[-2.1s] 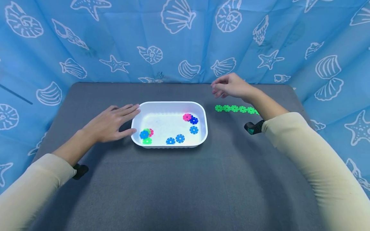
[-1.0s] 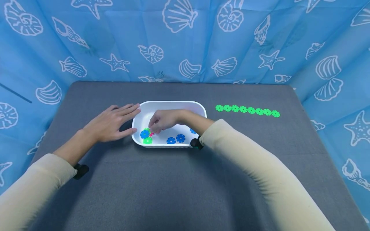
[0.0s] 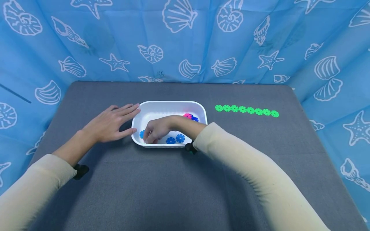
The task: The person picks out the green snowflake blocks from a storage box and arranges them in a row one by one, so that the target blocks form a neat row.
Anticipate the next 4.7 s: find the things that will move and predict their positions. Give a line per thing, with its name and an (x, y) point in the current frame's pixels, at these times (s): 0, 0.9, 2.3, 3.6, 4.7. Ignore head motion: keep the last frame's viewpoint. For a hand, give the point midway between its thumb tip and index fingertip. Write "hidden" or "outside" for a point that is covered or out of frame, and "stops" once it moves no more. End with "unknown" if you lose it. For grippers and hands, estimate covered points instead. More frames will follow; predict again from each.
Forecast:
green snowflake block: (151, 141) (159, 142) (242, 112) (282, 112) hidden
right hand: (149, 142) (164, 142) (246, 109) (286, 110) unknown

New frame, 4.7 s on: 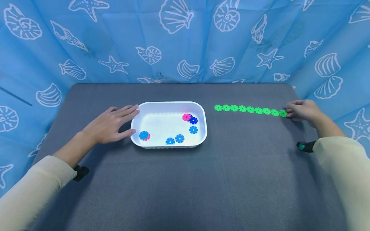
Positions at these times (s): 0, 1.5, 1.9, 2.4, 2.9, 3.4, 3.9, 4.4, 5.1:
light blue snowflake block: (143, 135) (143, 135) (143, 135) (144, 141) (147, 142) (148, 142) (154, 143) (163, 141) (163, 141)

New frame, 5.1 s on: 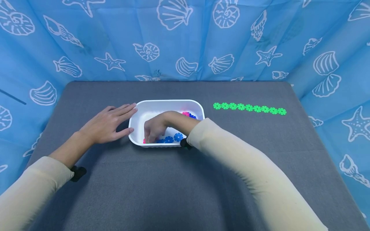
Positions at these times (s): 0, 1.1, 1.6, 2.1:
green snowflake block: hidden (158, 142) (186, 137) (215, 119)
right hand: (152, 144) (162, 142) (189, 134) (215, 119)

